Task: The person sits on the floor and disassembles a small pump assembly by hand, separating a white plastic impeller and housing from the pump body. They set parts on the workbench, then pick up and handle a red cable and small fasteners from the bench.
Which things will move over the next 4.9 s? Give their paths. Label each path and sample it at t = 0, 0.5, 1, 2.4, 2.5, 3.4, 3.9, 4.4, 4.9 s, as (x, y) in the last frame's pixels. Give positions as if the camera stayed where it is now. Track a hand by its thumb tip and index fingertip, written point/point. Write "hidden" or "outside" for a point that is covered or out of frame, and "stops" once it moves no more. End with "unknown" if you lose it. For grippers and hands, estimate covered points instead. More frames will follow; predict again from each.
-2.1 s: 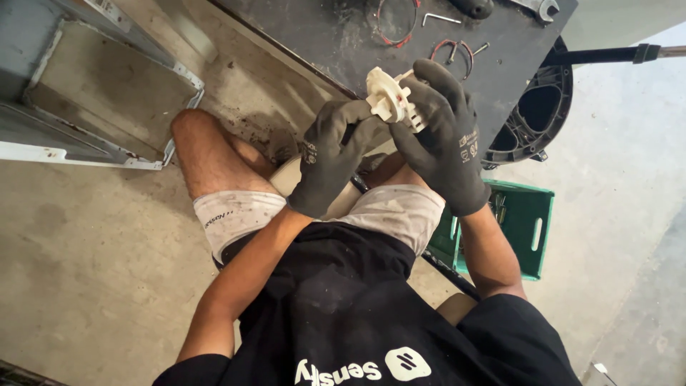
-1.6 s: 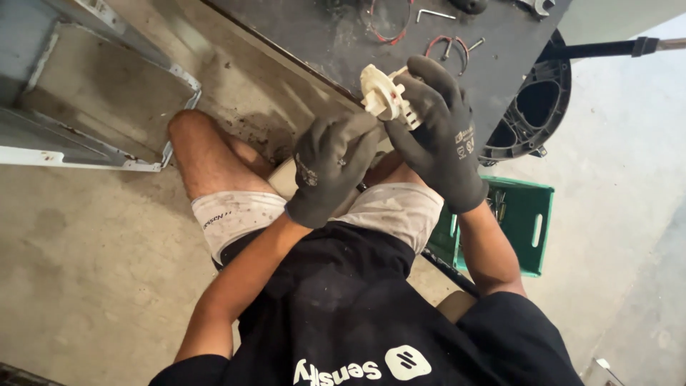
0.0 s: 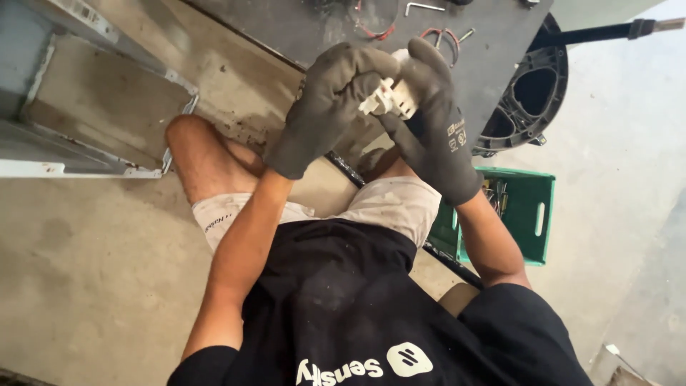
white plastic pump motor with impeller: (391, 94) (377, 88) (385, 96) (335, 217) (335, 217) (340, 221) stops
small silver hex key: (422, 7) (422, 7) hidden (371, 170) (359, 171) (366, 187) (338, 200) (348, 192) (357, 183)
left hand: (374, 77)/(391, 68) (381, 112)/(363, 100) (390, 134)/(370, 80) (327, 202)/(339, 164) (365, 214)/(330, 168) (362, 212)/(339, 171) (356, 209)/(338, 184) (370, 215)/(344, 171) (368, 216)/(340, 177)
right hand: (380, 116)/(399, 66) (444, 31)/(440, 19) (411, 27)/(416, 14) (402, 151)/(410, 145) (384, 165)/(389, 162) (382, 175)/(397, 185) (344, 206)/(353, 198) (358, 213)/(360, 203) (365, 188)/(377, 182)

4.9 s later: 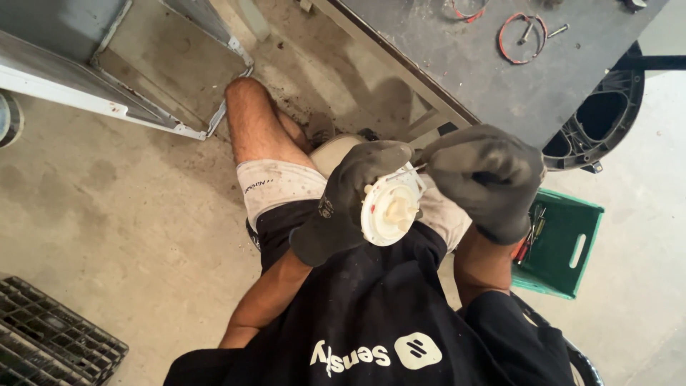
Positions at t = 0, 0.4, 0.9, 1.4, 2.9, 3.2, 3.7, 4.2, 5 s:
white plastic pump motor with impeller: (391, 205) (393, 205) (382, 196) (365, 203) (358, 213) (360, 217) outside outside outside
small silver hex key: (419, 167) (415, 169) (409, 171) (404, 174) (409, 194) (405, 204) (494, 92) (473, 67) (483, 90)
left hand: (415, 206)/(398, 160) (416, 196)/(398, 148) (399, 181)/(380, 145) (403, 235)/(383, 154) (356, 251)/(378, 186) (352, 258)/(375, 199) (341, 10)/outside outside outside
right hand: (424, 174)/(438, 170) (401, 187)/(401, 186) (470, 171)/(491, 181) (417, 178)/(440, 187) (448, 212)/(454, 190) (444, 220)/(447, 204) (516, 98)/(524, 89) (483, 91)/(495, 92) (492, 88)/(498, 75)

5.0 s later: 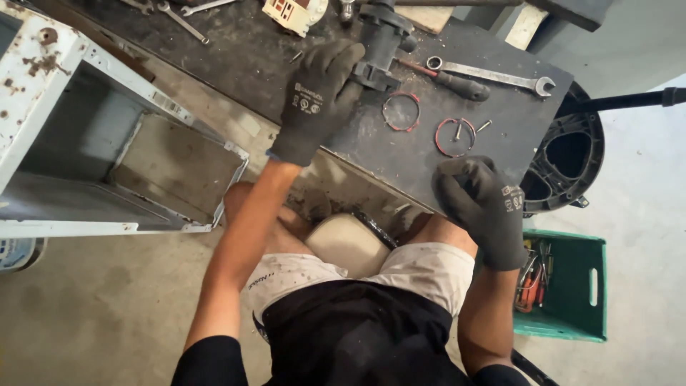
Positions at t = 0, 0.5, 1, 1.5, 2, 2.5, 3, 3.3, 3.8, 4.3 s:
small silver hex key: (432, 189) (440, 200) (445, 168) (448, 166) hidden hidden hidden hidden hidden hidden
black plastic pump housing: (378, 45) (372, 46) (382, 84) (357, 86) (422, 140) (429, 157) (433, 163) (436, 148) stops
white spool-shaped pump filter insert: hidden (371, 46) (383, 86) (357, 89) (418, 144) (425, 164) (429, 157) (431, 153) (432, 155) (427, 151)
left hand: (353, 85)/(359, 49) (358, 41)/(346, 13) (365, 99)/(380, 33) (343, 84)/(343, 57) (396, 142)/(401, 105) (402, 170)/(409, 167) (418, 166)/(443, 143) (404, 163)/(420, 149) (439, 170)/(417, 143) (430, 162)/(408, 145)
right hand: (440, 184)/(443, 172) (442, 181)/(442, 175) (456, 171)/(472, 155) (486, 155)/(523, 126) (398, 178)/(442, 104) (408, 186)/(445, 122) (410, 184)/(441, 125) (407, 184)/(442, 120) (403, 190)/(447, 118) (404, 185)/(448, 120)

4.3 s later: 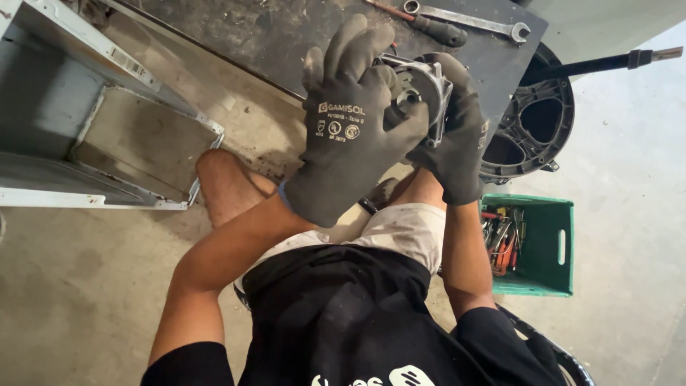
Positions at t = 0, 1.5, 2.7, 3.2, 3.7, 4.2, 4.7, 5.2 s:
black plastic pump housing: (418, 99) (406, 101) (445, 86) (446, 82) (447, 83) (447, 84) (427, 111) (435, 116)
white spool-shaped pump filter insert: (412, 96) (391, 105) (357, 82) (338, 59) (326, 60) (318, 62) (316, 54) (335, 33)
left hand: (415, 107)/(391, 89) (400, 115)/(374, 98) (329, 74)/(345, 62) (311, 76)/(324, 51) (315, 82)/(295, 40) (326, 88)/(297, 43) (323, 81)/(298, 57) (351, 48)/(328, 4)
right hand: (388, 136)/(433, 61) (398, 114)/(427, 62) (400, 131)/(447, 63) (397, 135)/(443, 65) (393, 139)/(438, 67) (390, 141)/(434, 69) (393, 142)/(437, 69) (417, 123)/(448, 84)

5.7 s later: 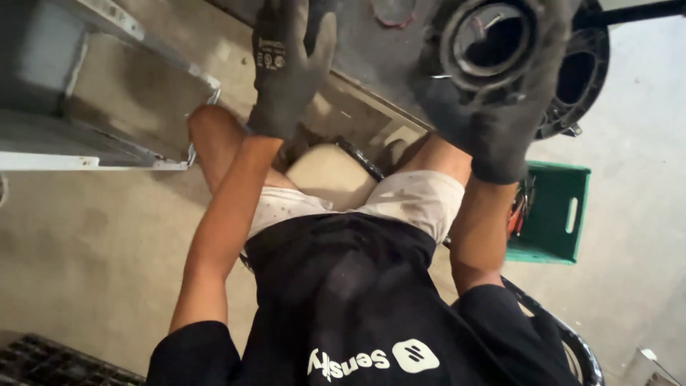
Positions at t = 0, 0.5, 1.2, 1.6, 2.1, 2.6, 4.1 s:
black plastic pump housing: (488, 43) (506, 38) (452, 55) (449, 35) (459, 39) (433, 26) (421, 39)
left hand: (332, 19)/outside (326, 23)/outside (412, 111)/(427, 80) (411, 79)/(399, 93) (408, 112)/(451, 77) (394, 86)/(411, 71) (385, 34)/(390, 42)
right hand: (429, 90)/(506, 18) (458, 74)/(538, 1) (439, 76)/(545, 16) (425, 98)/(531, 8) (411, 118)/outside (408, 106)/outside (430, 92)/(454, 29)

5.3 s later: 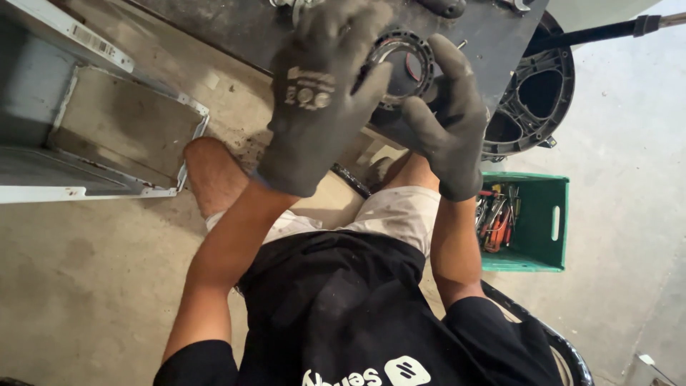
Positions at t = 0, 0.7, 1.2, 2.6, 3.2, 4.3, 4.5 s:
small silver hex key: hidden (440, 90) (421, 102) (405, 96) (385, 98) (391, 93) (392, 90)
black plastic pump housing: (394, 66) (390, 48) (392, 51) (351, 62) (353, 58) (354, 54) (356, 52)
left hand: (385, 62)/(386, 4) (379, 80)/(363, 12) (380, 78)/(345, 12) (357, 102)/(367, 74) (356, 101)/(368, 73) (363, 101)/(373, 79) (360, 106)/(375, 83)
right hand: (409, 106)/(435, 44) (496, 69)/(512, 45) (439, 110)/(444, 105) (416, 108)/(427, 95) (388, 119)/(403, 116) (406, 96)/(418, 98) (410, 90)/(421, 94)

